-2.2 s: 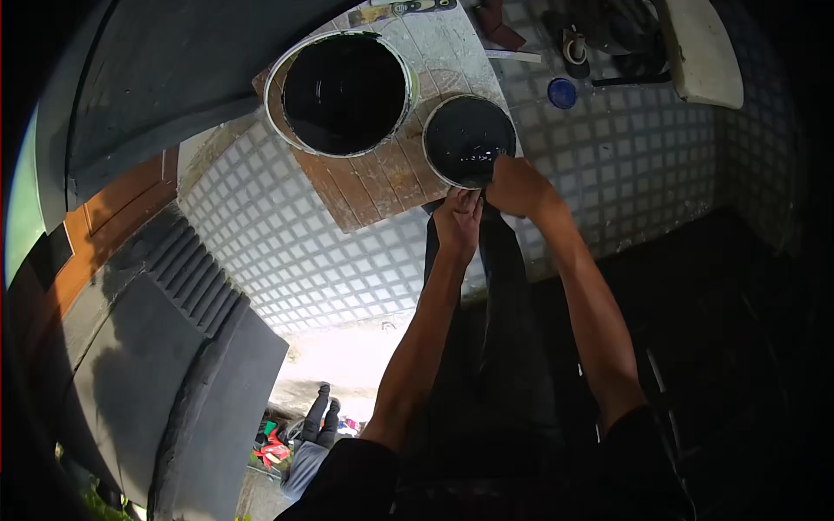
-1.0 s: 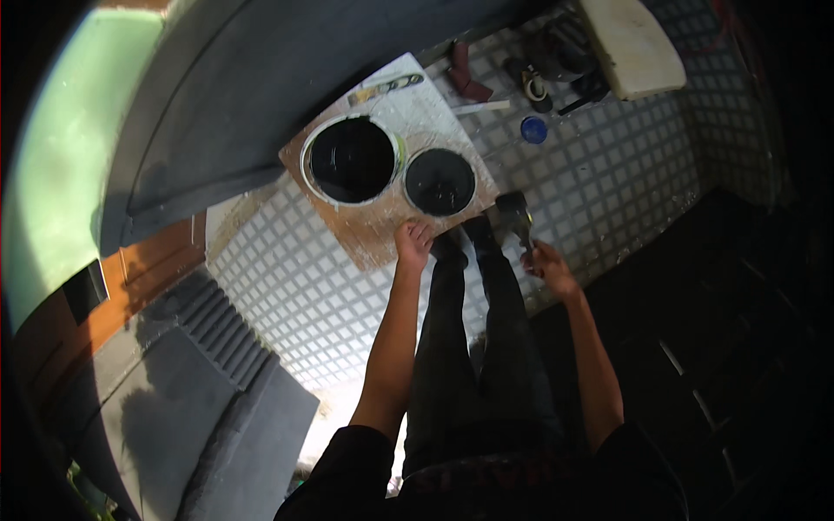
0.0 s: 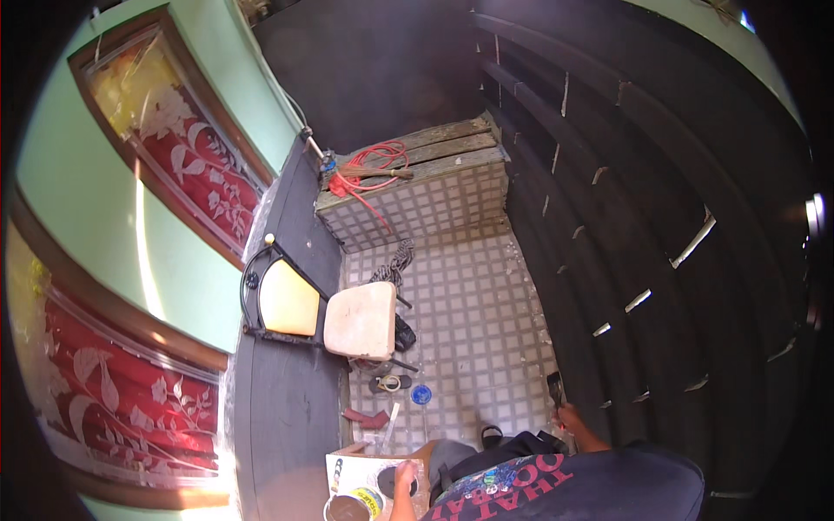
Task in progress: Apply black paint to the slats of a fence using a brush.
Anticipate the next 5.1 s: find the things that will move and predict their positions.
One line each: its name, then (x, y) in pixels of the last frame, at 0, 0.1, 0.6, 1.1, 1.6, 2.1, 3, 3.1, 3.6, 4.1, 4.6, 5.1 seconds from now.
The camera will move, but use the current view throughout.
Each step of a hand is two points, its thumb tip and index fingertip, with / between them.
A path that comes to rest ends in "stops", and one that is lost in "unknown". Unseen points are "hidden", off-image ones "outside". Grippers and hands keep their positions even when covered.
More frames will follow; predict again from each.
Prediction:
paintbrush with red-tipped handle: (556, 393) (551, 376) (509, 295) (501, 194) (519, 127) (541, 99) (524, 82) (535, 89) (552, 110) (542, 111) (532, 98) (517, 84)
left hand: (411, 464)/(416, 465) (409, 454)/(413, 455) (404, 396)/(406, 401) (481, 202)/(485, 205) (511, 133)/(512, 139) (527, 99)/(525, 103) (516, 91)/(518, 85) (526, 100)/(529, 91) (541, 122)/(545, 112) (528, 114)/(534, 111) (519, 99)/(524, 97) (507, 87)/(509, 86)
right hand: (556, 411)/(550, 409) (550, 393)/(545, 391) (500, 309)/(498, 309) (490, 199)/(492, 206) (512, 135)/(511, 140) (565, 136)/(566, 141) stops

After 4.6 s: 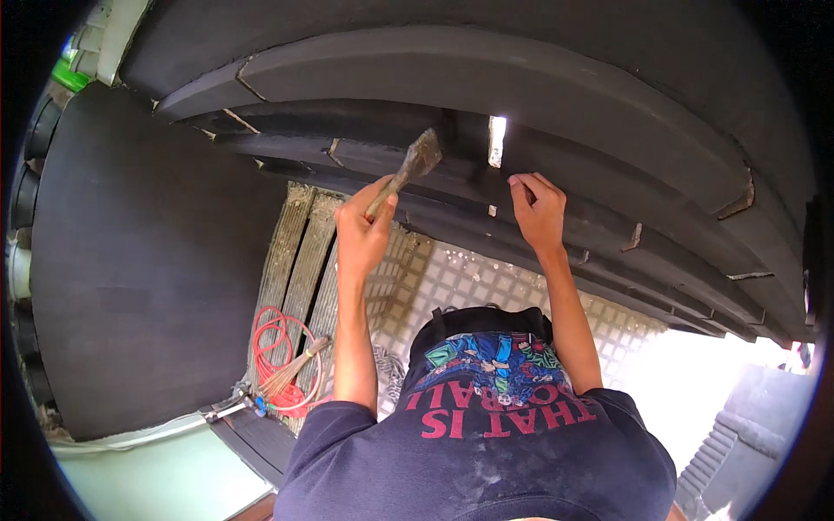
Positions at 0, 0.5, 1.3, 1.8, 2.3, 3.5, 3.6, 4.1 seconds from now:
paintbrush with red-tipped handle: (408, 169) (341, 153) (441, 174) (336, 146) (478, 165) (476, 169) (476, 169) (335, 145)
left hand: (394, 196)/(392, 178) (333, 179)/(331, 168) (427, 207)/(424, 188) (347, 173)/(335, 157) (475, 212)/(463, 181) (459, 206)/(448, 181) (455, 204)/(446, 181) (347, 172)/(335, 161)

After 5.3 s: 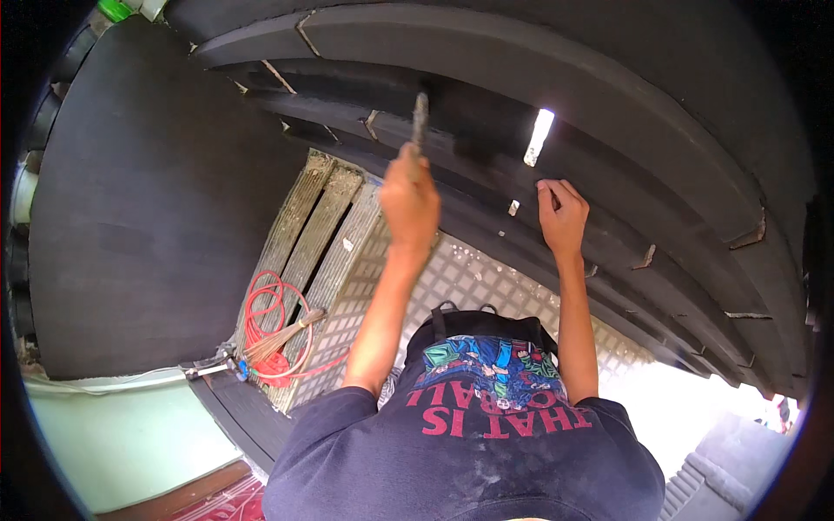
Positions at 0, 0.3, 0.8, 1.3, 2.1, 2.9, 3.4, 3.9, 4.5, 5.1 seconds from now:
paintbrush with red-tipped handle: (420, 130) (497, 160) (474, 169) (513, 195) (415, 239) (452, 211) (427, 135) (333, 109) (433, 134) (353, 106)
left hand: (424, 161)/(410, 143) (504, 204)/(489, 179) (477, 210)/(466, 185) (503, 237)/(496, 210) (401, 269)/(386, 244) (353, 195)/(348, 166) (353, 150)/(347, 115) (352, 160)/(349, 117) stops
right hand: (543, 185)/(542, 187) (551, 185)/(549, 185) (556, 186)/(554, 185) (556, 184)/(555, 184) (410, 273)/(406, 248) (466, 223)/(467, 214) (411, 144)/(433, 134) (333, 130)/(341, 115) (427, 148)/(438, 137) (348, 115)/(354, 103)

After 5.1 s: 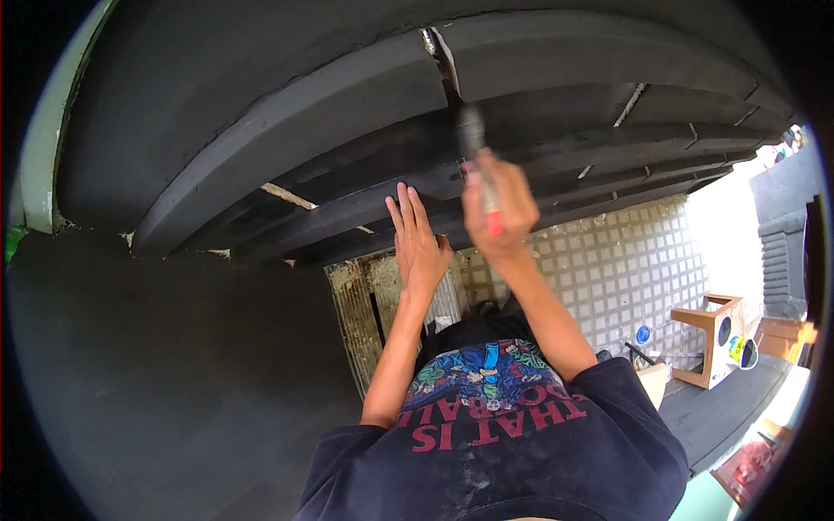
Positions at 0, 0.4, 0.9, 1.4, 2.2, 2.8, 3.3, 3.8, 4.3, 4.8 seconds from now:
paintbrush with red-tipped handle: (478, 159) (509, 148) (555, 145) (477, 181) (598, 152) (418, 179) (587, 135) (488, 153) (456, 160) (493, 146)
right hand: (475, 174)/(481, 154) (513, 161)/(515, 143) (545, 160)/(559, 141) (484, 210)/(475, 186) (593, 170)/(595, 154) (430, 196)/(430, 179) (593, 140)/(599, 133) (470, 168)/(486, 141) (467, 175)/(468, 159) (502, 158)/(504, 149)

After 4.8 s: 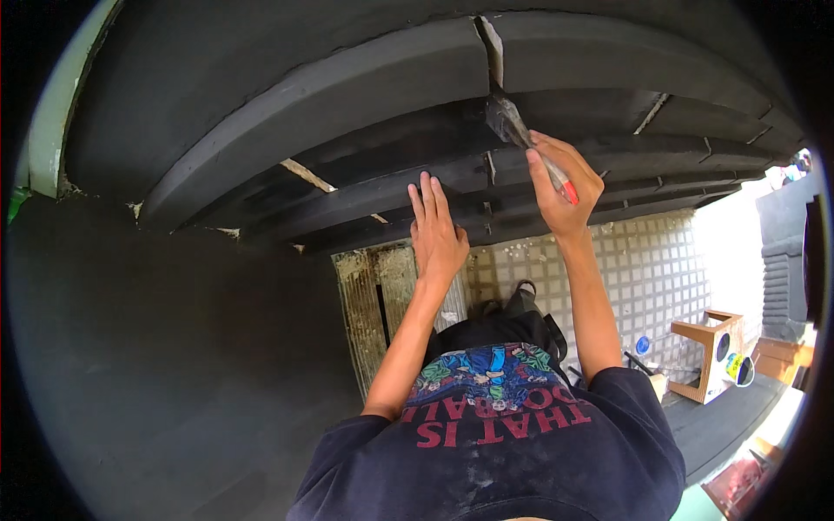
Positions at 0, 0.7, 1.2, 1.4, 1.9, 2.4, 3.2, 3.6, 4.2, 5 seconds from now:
paintbrush with red-tipped handle: (524, 141) (481, 162) (438, 173) (411, 178) (460, 160) (560, 152) (557, 161) (492, 165) (567, 153) (437, 175)
right hand: (531, 153)/(535, 144) (479, 181)/(486, 159) (434, 193)/(441, 171) (410, 196)/(411, 175) (467, 175)/(471, 158) (557, 174)/(564, 160) (551, 179)/(559, 165) (489, 184)/(500, 165) (557, 173)/(564, 159) (432, 207)/(434, 180)

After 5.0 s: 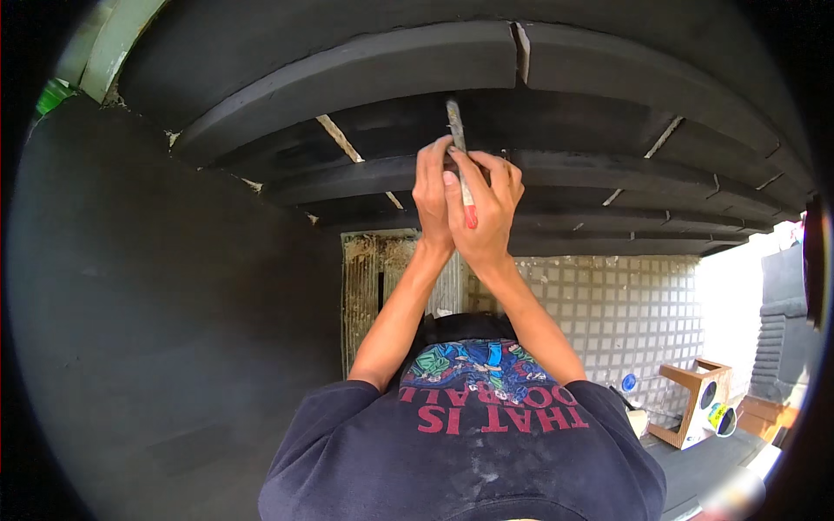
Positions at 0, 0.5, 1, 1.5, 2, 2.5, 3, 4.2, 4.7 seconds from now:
paintbrush with red-tipped handle: (460, 154) (425, 163) (420, 153) (428, 134) (419, 146) (438, 148) (480, 145) (445, 153) (446, 156)
left hand: (461, 168)/(445, 138) (446, 153)/(416, 144) (436, 148)/(419, 136) (449, 122)/(440, 115) (435, 125)/(422, 120) (434, 131)/(417, 124) (484, 124)/(463, 118) (442, 138)/(423, 136) (463, 145)/(450, 138)
right hand: (450, 180)/(457, 156) (417, 233)/(420, 175) (513, 161)/(530, 172) (519, 160)/(535, 168) (520, 165)/(537, 171) (521, 158)/(537, 168) stops

